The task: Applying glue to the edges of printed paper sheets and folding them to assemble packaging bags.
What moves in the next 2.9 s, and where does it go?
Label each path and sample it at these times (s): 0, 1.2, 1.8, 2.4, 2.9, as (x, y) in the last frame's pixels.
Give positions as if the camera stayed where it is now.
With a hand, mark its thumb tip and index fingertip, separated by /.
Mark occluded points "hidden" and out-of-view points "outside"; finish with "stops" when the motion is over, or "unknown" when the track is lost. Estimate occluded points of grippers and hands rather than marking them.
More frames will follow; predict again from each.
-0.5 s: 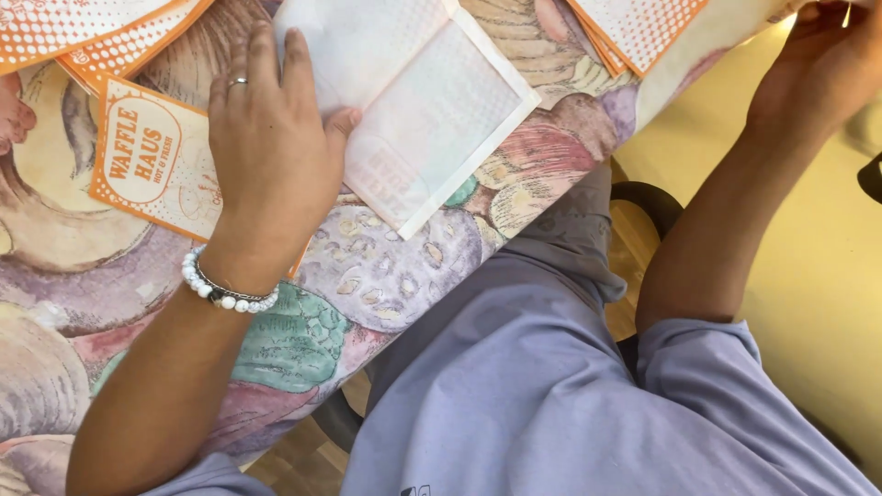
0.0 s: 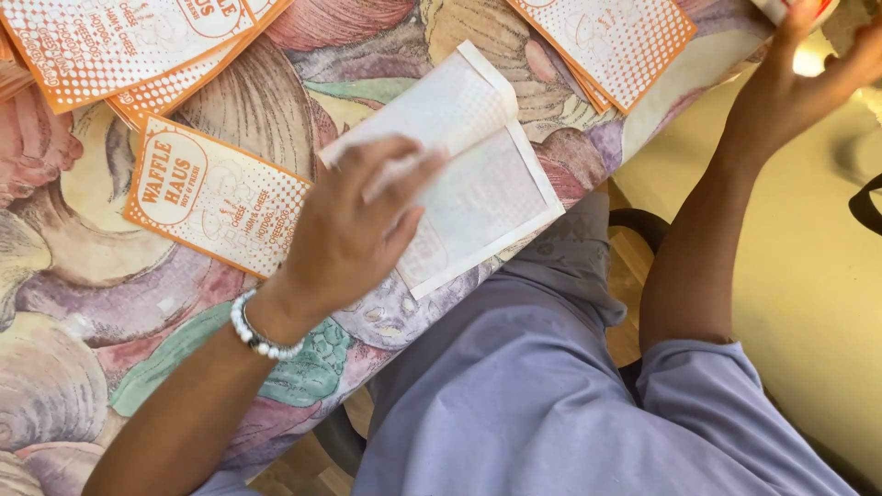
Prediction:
orange and white printed paper bag sheet: (448, 163) (484, 206) (539, 170) (473, 209) (469, 222)
left hand: (413, 191)/(433, 148) (439, 171)/(422, 137) (474, 211)/(457, 179) (404, 204)/(391, 185) (397, 202)/(394, 186)
right hand: (813, 11)/(870, 2) (612, 251)/(619, 136) (584, 164)/(700, 45) (555, 172)/(738, 23) (556, 160)/(734, 12)

